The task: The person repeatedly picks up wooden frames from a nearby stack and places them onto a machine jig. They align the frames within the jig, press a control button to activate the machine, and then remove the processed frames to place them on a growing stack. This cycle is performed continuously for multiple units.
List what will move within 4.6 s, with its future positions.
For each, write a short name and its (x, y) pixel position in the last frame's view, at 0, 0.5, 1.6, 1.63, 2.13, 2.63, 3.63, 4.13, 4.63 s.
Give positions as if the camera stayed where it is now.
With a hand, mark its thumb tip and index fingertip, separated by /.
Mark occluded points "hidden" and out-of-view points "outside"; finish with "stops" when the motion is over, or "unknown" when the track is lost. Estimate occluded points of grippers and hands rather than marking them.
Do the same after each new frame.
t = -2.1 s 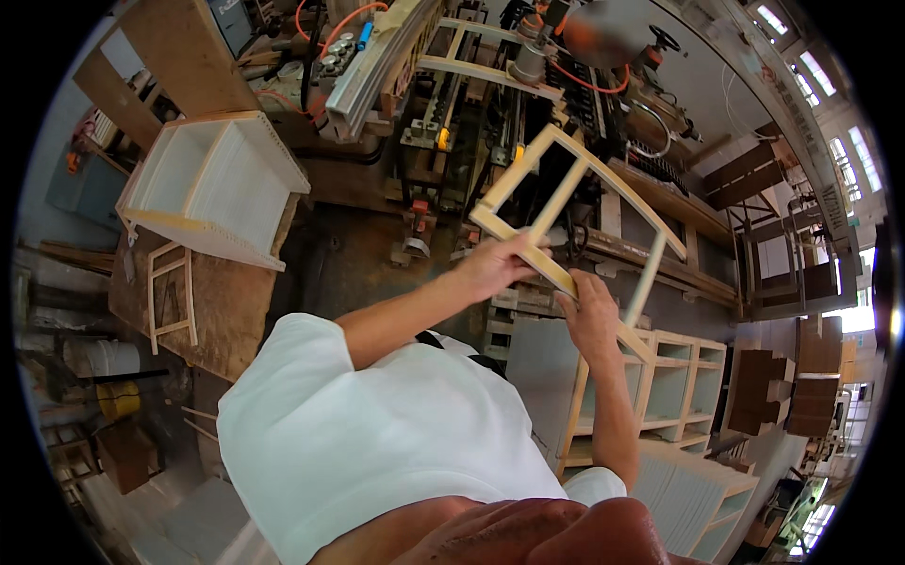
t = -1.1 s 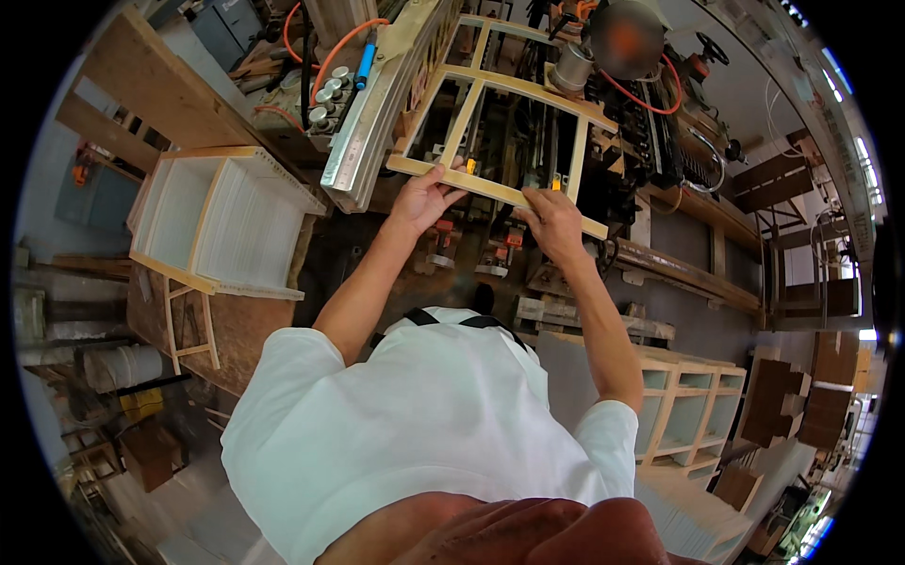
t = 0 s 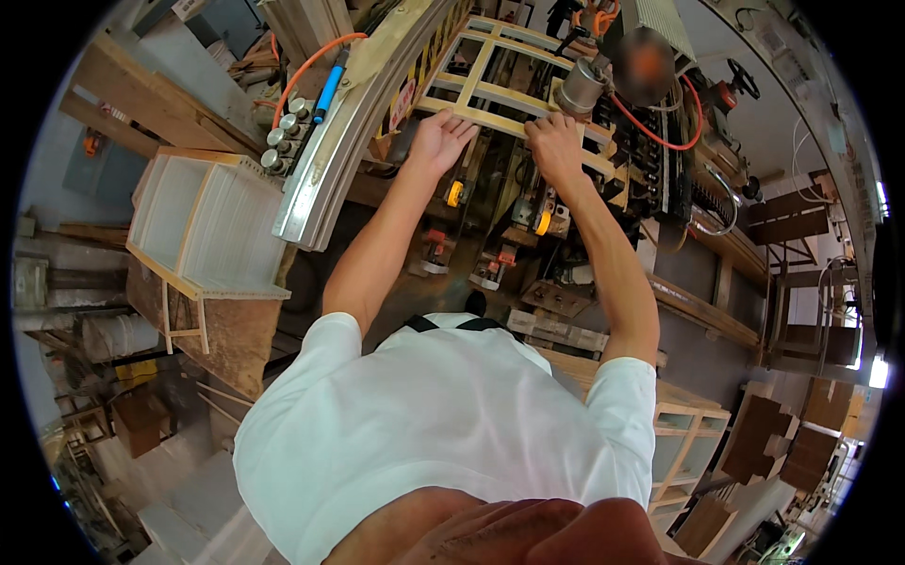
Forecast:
wooden frame with crossbars: (519, 71) (519, 71) (508, 108) (509, 113) (482, 185) (441, 264) (367, 343) (316, 335) (194, 383)
wooden frame with crossbars: (520, 88) (507, 62) (508, 58) (505, 59) (498, 62) (511, 65) (499, 63) stops
left hand: (447, 108)/(462, 106) (472, 98)/(480, 98) (495, 129)/(499, 127) (497, 130)/(500, 130) (474, 235)/(482, 229) (412, 340)/(424, 328) (376, 356)/(376, 353) (362, 384)/(352, 372) (191, 432)/(184, 413)
right hand: (535, 139)/(533, 130) (539, 102)/(540, 101) (530, 102)/(514, 83) (531, 102)/(518, 86) (526, 105)/(522, 99) (520, 103)/(515, 99) (522, 107)/(504, 78) (525, 100)/(503, 74) (528, 95)/(510, 70)

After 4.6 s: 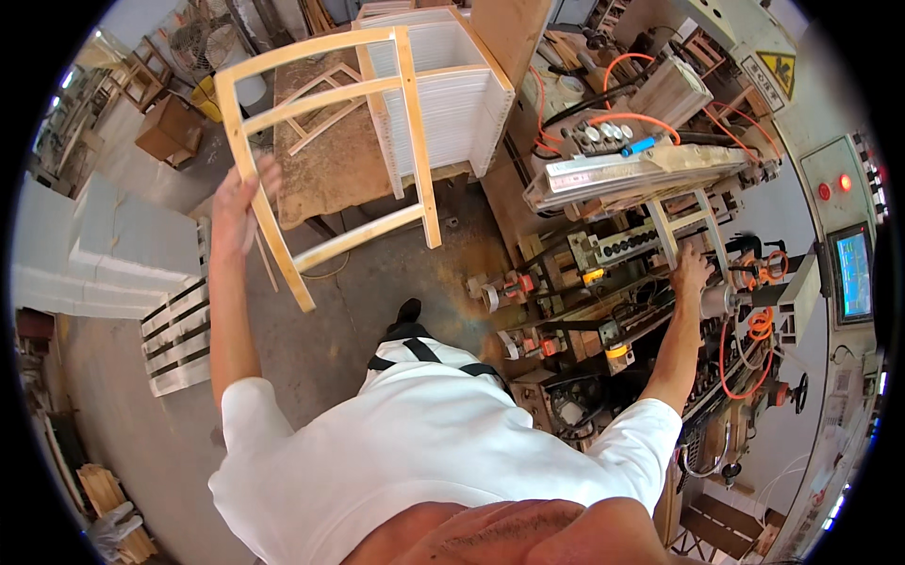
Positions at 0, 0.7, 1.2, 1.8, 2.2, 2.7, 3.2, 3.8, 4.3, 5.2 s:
wooden frame with crossbars: (334, 153) (417, 67) (422, 66) (417, 65) (426, 61) stops
wooden frame with crossbars: hidden hidden hidden hidden hidden outside outside (627, 335) (644, 282) (698, 236)
left hand: (254, 175)/(262, 158) (368, 47)/(368, 56) (384, 58)/(370, 48) (354, 52)/(368, 55) (362, 115)/(366, 118) (452, 367)/(451, 366) (467, 523)/(478, 517) (592, 288)/(601, 301) (603, 245)/(610, 254) (665, 238)/(658, 250)
right hand: (681, 271)/(689, 245) (575, 299)/(597, 288) (492, 315)/(511, 310) (470, 404)/(489, 401) (438, 524)/(455, 531) outside outside (573, 390)/(594, 383) (607, 335)/(622, 327) (683, 282)/(685, 278)

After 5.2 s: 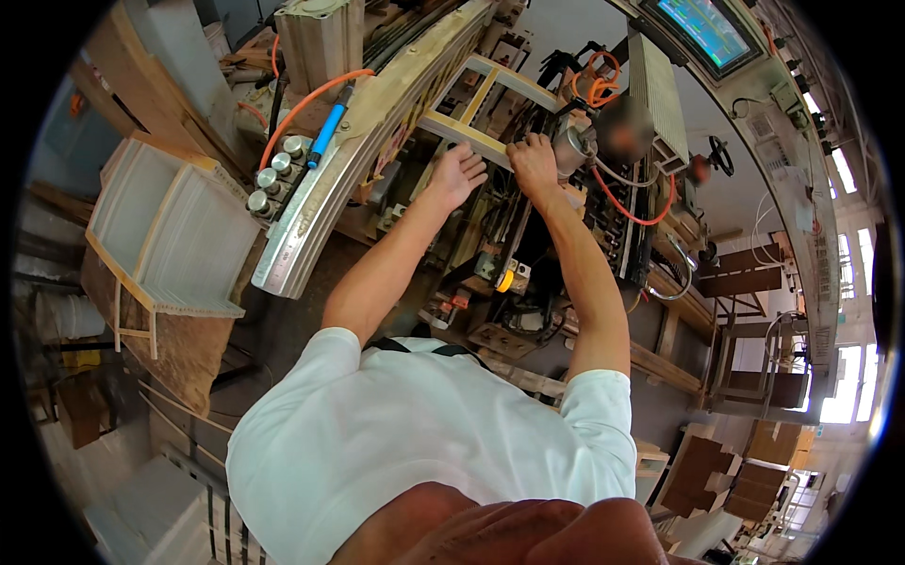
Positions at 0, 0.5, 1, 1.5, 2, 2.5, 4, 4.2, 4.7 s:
wooden frame with crossbars: (495, 116) (490, 116) (474, 208) (438, 293) (375, 367) (335, 369) (310, 357) (272, 366) (134, 382)
left hand: (466, 141)/(471, 151) (465, 143)/(482, 147) (449, 231)/(464, 227) (407, 348)/(421, 339) (344, 393)/(356, 386) (322, 372)/(327, 372) (330, 385)/(323, 376) (305, 414)/(295, 399) (138, 470)/(124, 442)
right hand: (519, 160)/(517, 155) (511, 159)/(512, 152) (514, 157)/(511, 151) (510, 156)/(507, 147) (501, 150)/(497, 134) (495, 155)/(492, 135) (506, 151)/(497, 127) (506, 150)/(496, 128) (507, 152)/(508, 128)

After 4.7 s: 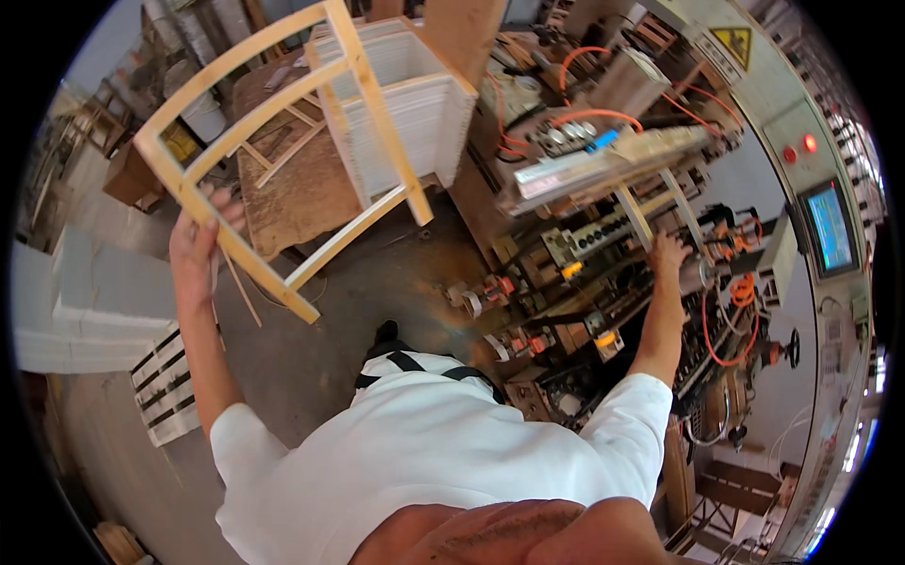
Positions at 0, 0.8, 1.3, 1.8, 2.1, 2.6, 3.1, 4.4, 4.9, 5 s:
wooden frame with crossbars: (290, 155) (378, 89) (385, 71) stops
wooden frame with crossbars: hidden hidden hidden hidden outside outside (597, 428) (613, 271) (653, 243) (665, 230)
left hand: (211, 213)/(213, 188) (345, 63)/(322, 57) (390, 89)/(390, 82) (455, 204)/(467, 179) (448, 432)/(464, 423) (466, 539)/(486, 532) (562, 393)/(572, 401) (558, 246)/(563, 250) (604, 219)/(609, 230) (613, 216)/(615, 225)
right hand: (653, 250)/(663, 234) (525, 339)/(543, 330) (486, 393)/(503, 392) (491, 551)/(510, 561) outside outside (529, 460)/(553, 461) (577, 327)/(591, 318) (629, 291)/(638, 281) (642, 279)/(648, 271)

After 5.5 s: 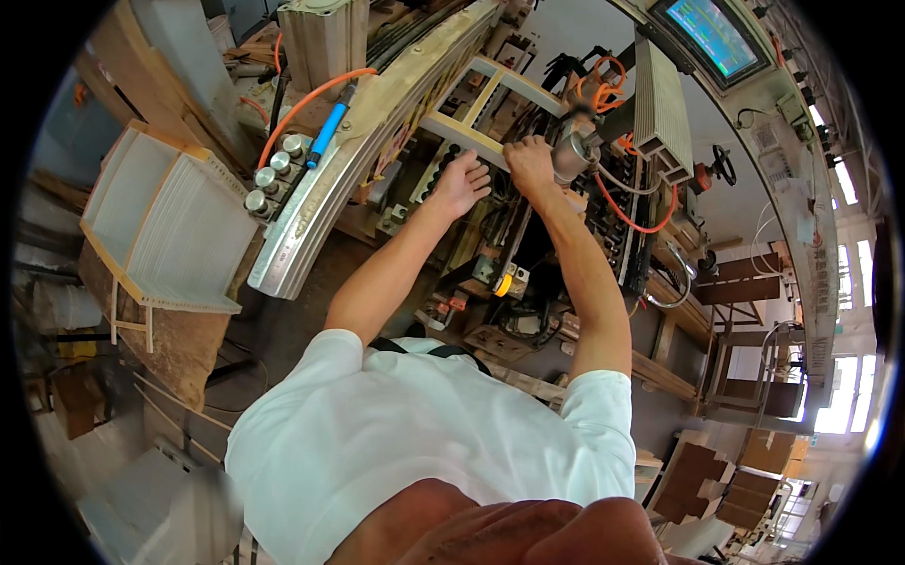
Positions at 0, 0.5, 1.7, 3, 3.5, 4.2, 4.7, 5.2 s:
wooden frame with crossbars: (498, 119) (486, 147) (472, 211) (323, 360) (351, 357) (311, 372) (225, 435) (106, 302)
wooden frame with crossbars: (502, 110) (499, 110) (495, 111) (498, 116) (487, 114) (493, 116) (500, 111) (478, 136)
left hand: (472, 149)/(483, 162) (466, 168)/(480, 173) (443, 246)/(450, 244) (306, 366)/(310, 365) (336, 362)/(338, 360) (325, 390)/(326, 388) (238, 481)/(234, 463) (75, 400)/(73, 367)
right hand: (517, 160)/(515, 154) (509, 162)/(507, 150) (509, 158)/(506, 149) (505, 153)/(501, 144) (512, 161)/(511, 148) (516, 157)/(508, 129) (521, 155)/(509, 122) (442, 173)/(442, 142)

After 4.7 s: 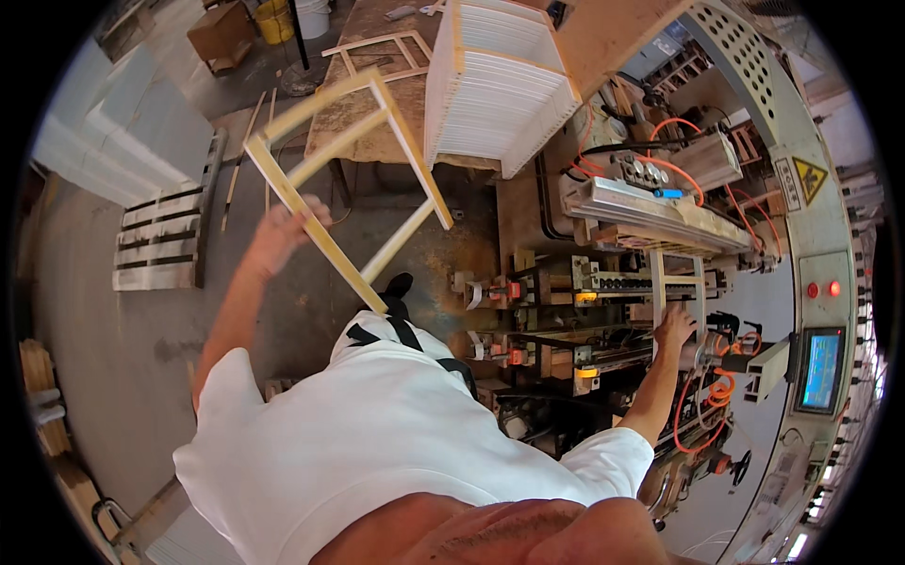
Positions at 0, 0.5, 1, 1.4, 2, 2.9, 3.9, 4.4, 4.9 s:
wooden frame with crossbars: (353, 184) (437, 33) (504, 37) (497, 45) (523, 17) (517, 52) stops
wooden frame with crossbars: hidden hidden hidden hidden hidden hidden outside (585, 420) (628, 318)
left hand: (307, 209)/(317, 201) (338, 5)/(359, 3) (469, 5)/(449, 20) (455, 6)/(447, 14) (512, 40)/(507, 38) (503, 63)/(506, 57) (400, 486)/(412, 488) (568, 395)/(567, 410) (599, 290)/(603, 303)
right hand: (662, 328)/(678, 304) (643, 277)/(664, 264) (465, 353)/(476, 353) (433, 363)/(444, 368) (432, 336)/(439, 338) (402, 353)/(403, 363) outside (512, 446)/(535, 453) (577, 350)/(593, 349)

